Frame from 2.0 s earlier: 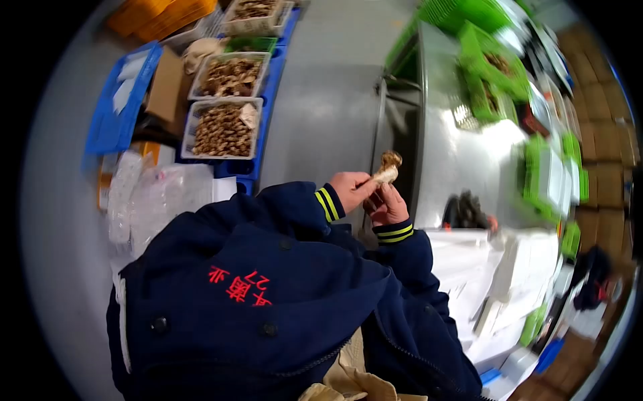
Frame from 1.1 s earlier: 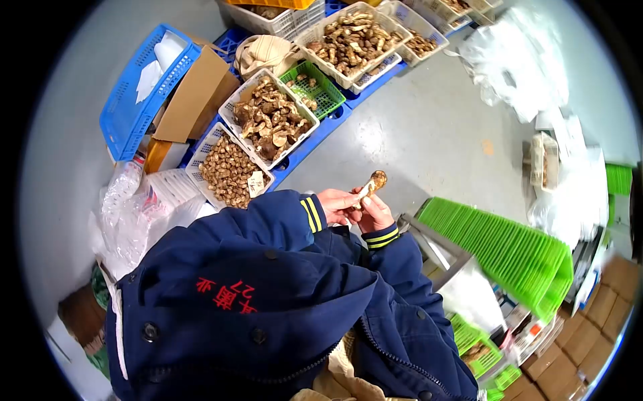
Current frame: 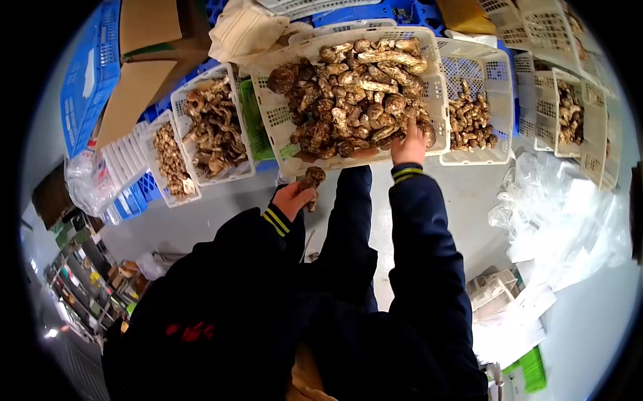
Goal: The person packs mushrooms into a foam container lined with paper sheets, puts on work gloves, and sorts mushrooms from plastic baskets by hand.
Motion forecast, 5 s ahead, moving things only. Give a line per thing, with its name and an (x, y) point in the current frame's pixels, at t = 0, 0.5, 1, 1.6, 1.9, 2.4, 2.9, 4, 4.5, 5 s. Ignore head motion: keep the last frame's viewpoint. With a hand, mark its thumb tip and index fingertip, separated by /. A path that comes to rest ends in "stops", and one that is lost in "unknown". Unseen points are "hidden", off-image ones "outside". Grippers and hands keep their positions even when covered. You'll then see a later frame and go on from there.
long brown-capped mushroom: (311, 183) (312, 169) (299, 172) (293, 132) (252, 145) (201, 171) (270, 157) (293, 133) (293, 131) (298, 130)
thick scaly mushroom: hidden hidden (389, 98) (322, 113) (277, 114) (241, 149) hidden hidden hidden hidden
left hand: (310, 190)/(315, 188) (312, 175)/(315, 176) (298, 176)/(300, 176) (303, 141)/(307, 127) (265, 152)/(254, 134) (203, 182)/(209, 175) (266, 161)/(269, 169) (294, 133)/(297, 137) (293, 131)/(296, 136) (298, 135)/(299, 141)
right hand: (399, 138)/(410, 118) (323, 105)/(334, 91) (380, 101)/(399, 91) (334, 110)/(325, 89) (281, 131)/(269, 125) (244, 160)/(239, 160) (377, 116)/(382, 119) (403, 105)/(405, 103) (403, 119)/(402, 114) (401, 91)/(407, 91)

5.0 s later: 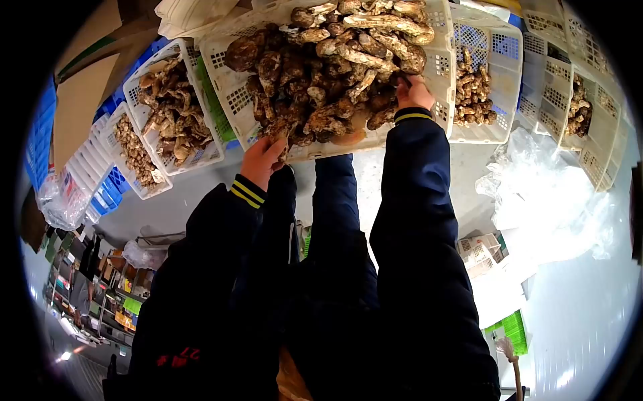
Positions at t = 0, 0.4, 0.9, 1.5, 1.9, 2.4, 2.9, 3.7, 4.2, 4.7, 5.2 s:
long brown-capped mushroom: (279, 133) (285, 126) (279, 123) (274, 127) (274, 131) (274, 131) (266, 133) (255, 134) (251, 129) (112, 158) (209, 133)
brown mottled mushroom: (402, 80) (413, 82) (406, 65) hidden hidden hidden hidden hidden hidden hidden hidden
pale-stemmed mushroom: hidden hidden hidden hidden hidden hidden hidden hidden (358, 68) (353, 77) (335, 81)
left hand: (280, 140)/(281, 146) (284, 134)/(287, 137) (276, 129)/(283, 132) (275, 133)/(281, 135) (275, 136)/(281, 139) (275, 136)/(278, 143) (269, 136)/(274, 141) (254, 138)/(262, 143) (244, 128)/(258, 126) (123, 161)/(120, 159) (214, 147)/(216, 143)
right hand: (409, 75)/(416, 75) (423, 93)/(432, 90) (398, 88)/(421, 83) (346, 88)/(357, 86) (398, 68)/(406, 71) (354, 72)/(373, 68) (331, 103)/(331, 108) (387, 74)/(402, 71) (344, 86)/(349, 80) (364, 103)/(354, 94) (342, 106)/(338, 96)

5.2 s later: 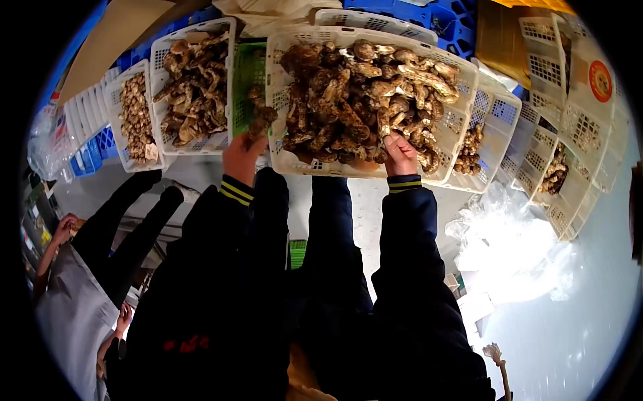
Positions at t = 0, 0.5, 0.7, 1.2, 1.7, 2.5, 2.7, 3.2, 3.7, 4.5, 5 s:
long brown-capped mushroom: (260, 122) (291, 139) (300, 133) (338, 133) (300, 146) (302, 143) (303, 146) (294, 140) (288, 142) (295, 138) (287, 137)
left hand: (262, 138)/(261, 135) (293, 150)/(289, 147) (303, 144)/(298, 140) (338, 147)/(330, 152) (304, 158)/(299, 154) (304, 153)/(303, 153) (305, 154)/(304, 154) (295, 150)/(292, 159) (289, 149)/(287, 159) (294, 147)/(293, 152) (288, 147)/(288, 150)
right hand: (387, 140)/(385, 130) (415, 97)/(427, 92) (415, 114)/(415, 112) (419, 121)/(427, 112) (421, 106)/(425, 95) (397, 119)/(397, 116) (401, 124)/(401, 121) (410, 149)/(416, 140) (402, 131)/(412, 122) (407, 128)/(401, 121) (400, 120)/(398, 118)

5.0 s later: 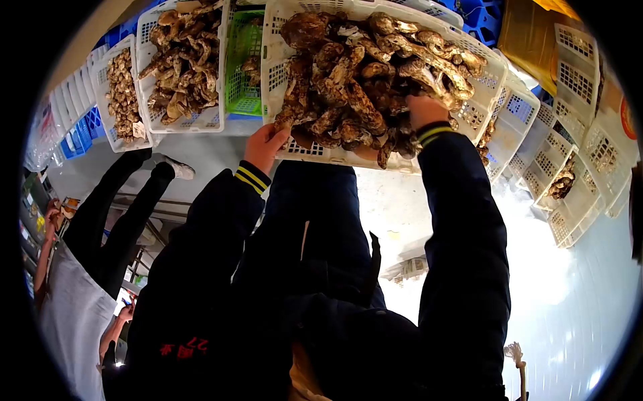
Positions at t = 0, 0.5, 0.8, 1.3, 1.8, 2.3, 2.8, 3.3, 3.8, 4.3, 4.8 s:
long brown-capped mushroom: (285, 118) (288, 117) (293, 118) (285, 127) (285, 123) (289, 120) (295, 115) (299, 171) (159, 259) (191, 246) (192, 302)
brown mottled mushroom: hidden hidden hidden hidden hidden (445, 125) (422, 159) (362, 178) (183, 254) (294, 117) hidden
left hand: (286, 130)/(286, 132) (289, 129)/(290, 132) (296, 128)/(292, 136) (283, 138)/(283, 141) (284, 136)/(284, 138) (288, 131)/(288, 134) (297, 124)/(296, 129) (293, 182)/(305, 153) (175, 284)/(161, 245) (192, 249)/(195, 239) (194, 306)/(190, 297)
right hand: (414, 106)/(412, 104) (427, 141)/(426, 124) (419, 154)/(424, 136) (398, 97)/(400, 97) (402, 94)/(400, 85) (433, 134)/(442, 142) (417, 163)/(427, 144) (342, 197)/(358, 137) (187, 266)/(176, 238) (287, 128)/(310, 107) (260, 152)/(273, 143)

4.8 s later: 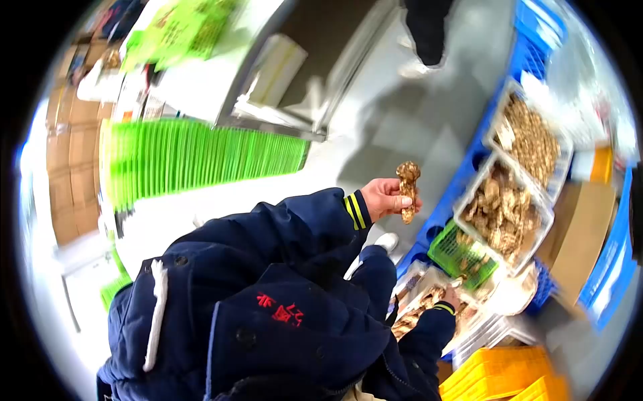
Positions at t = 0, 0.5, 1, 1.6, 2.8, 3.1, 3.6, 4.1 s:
long brown-capped mushroom: (407, 189) (207, 237) (153, 229) (141, 215) (105, 58) hidden hidden hidden
small white-stemmed mushroom: hidden (333, 201) (202, 200) hidden hidden hidden hidden hidden
left hand: (406, 201)/(415, 192) (236, 231)/(242, 223) (169, 227)/(174, 222) (156, 214)/(160, 209) (223, 38)/(281, 27) outside unknown
right hand: (447, 282)/(445, 286) (333, 209)/(339, 210) (203, 201)/(205, 203) (174, 179)/(176, 183) (270, 44)/(228, 83) outside unknown

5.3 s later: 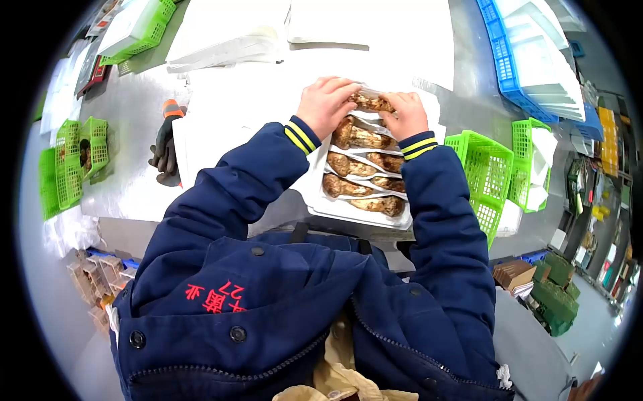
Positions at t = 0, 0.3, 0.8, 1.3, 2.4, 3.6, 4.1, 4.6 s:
white paper liner: (366, 150) (366, 150) (388, 86) (393, 98) (395, 92) (377, 126) hidden hidden
white paper sheet: hidden hidden hidden hidden hidden (440, 144) (386, 140) (390, 153)
white paper sheet: (256, 110) (256, 110) (256, 110) (256, 110) (256, 110) (292, 142) (272, 136) (281, 144)
left hand: (353, 103)/(359, 87) (359, 91)/(363, 80) (364, 61)/(362, 48) (363, 78)/(360, 77) (357, 87)/(361, 79) (248, 171)/(251, 150) (231, 191)/(258, 142) (200, 141)/(189, 120)
right hand: (385, 112)/(383, 97) (436, 98)/(437, 88) (433, 75)/(434, 56) (431, 114)/(435, 118) (426, 109)/(430, 104) (403, 214)/(416, 196) (334, 134)/(344, 109) (371, 206)/(385, 191)

